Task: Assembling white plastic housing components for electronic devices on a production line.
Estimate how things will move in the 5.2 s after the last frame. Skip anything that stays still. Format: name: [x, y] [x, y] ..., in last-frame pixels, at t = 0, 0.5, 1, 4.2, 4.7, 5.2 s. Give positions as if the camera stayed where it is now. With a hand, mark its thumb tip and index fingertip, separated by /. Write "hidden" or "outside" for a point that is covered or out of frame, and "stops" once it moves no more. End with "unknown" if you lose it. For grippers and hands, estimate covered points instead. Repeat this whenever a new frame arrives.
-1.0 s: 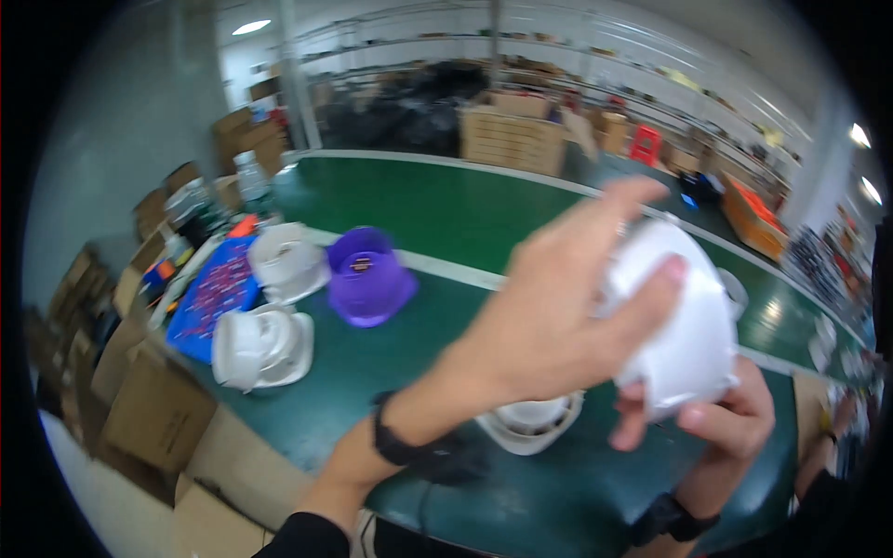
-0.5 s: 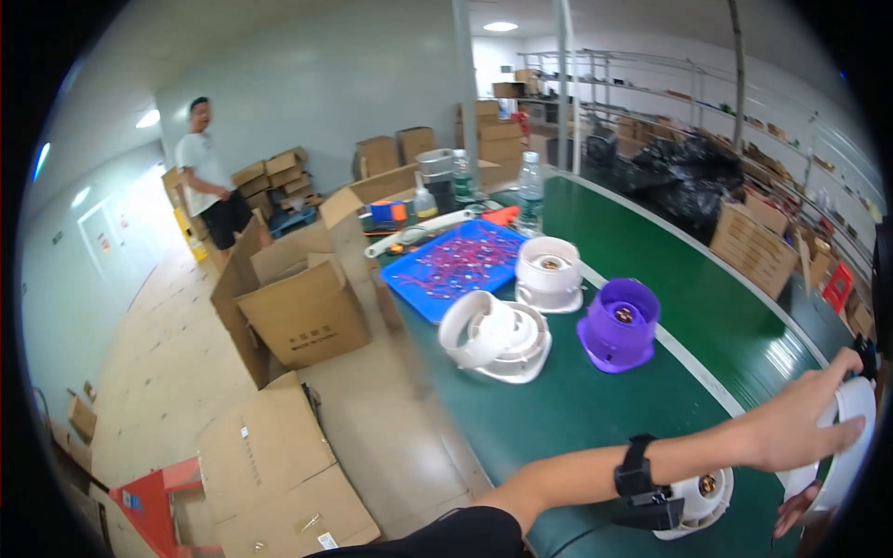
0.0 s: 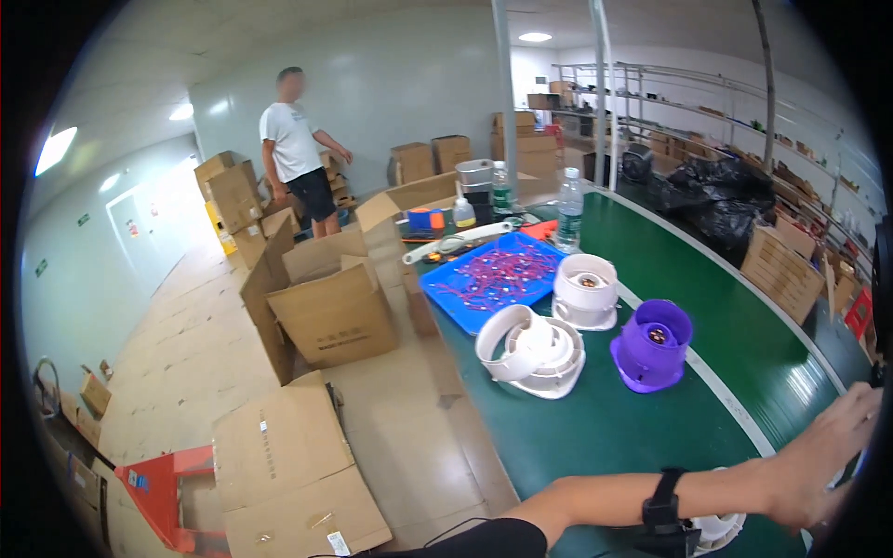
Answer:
flattened cardboard box: [293, 472] [293, 472] [293, 472] [268, 474] [278, 489] [282, 470]
right hand: [800, 453]/[801, 421] [784, 529]/[790, 511] [775, 529]/[781, 515] unknown

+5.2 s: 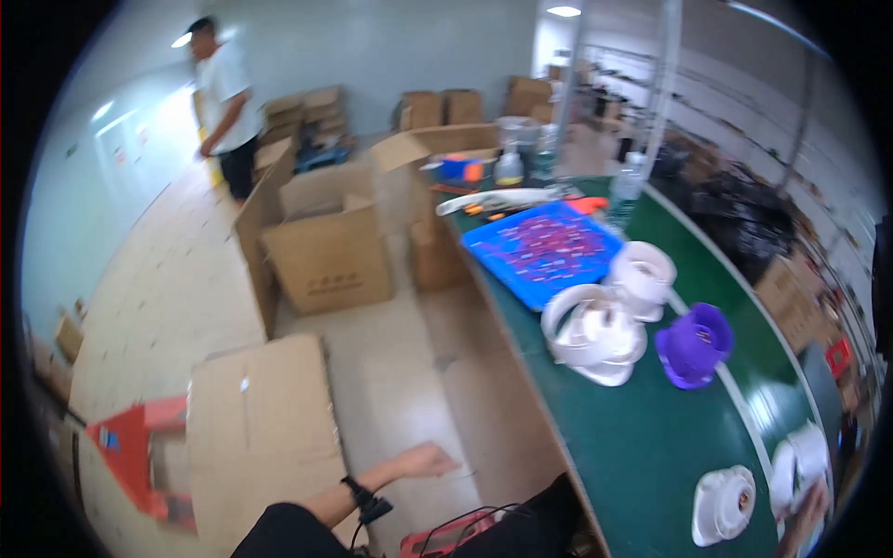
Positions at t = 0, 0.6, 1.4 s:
white plastic ring housing: [798, 467] [716, 460] [680, 495]
red wire with small switch board: hidden [713, 405] [735, 428]
left hand: [446, 472]/[433, 477] [696, 464]/[709, 404] [663, 476]/[689, 442]
right hand: [803, 487]/[800, 482] [725, 471]/[719, 459] [729, 461]/[705, 466]

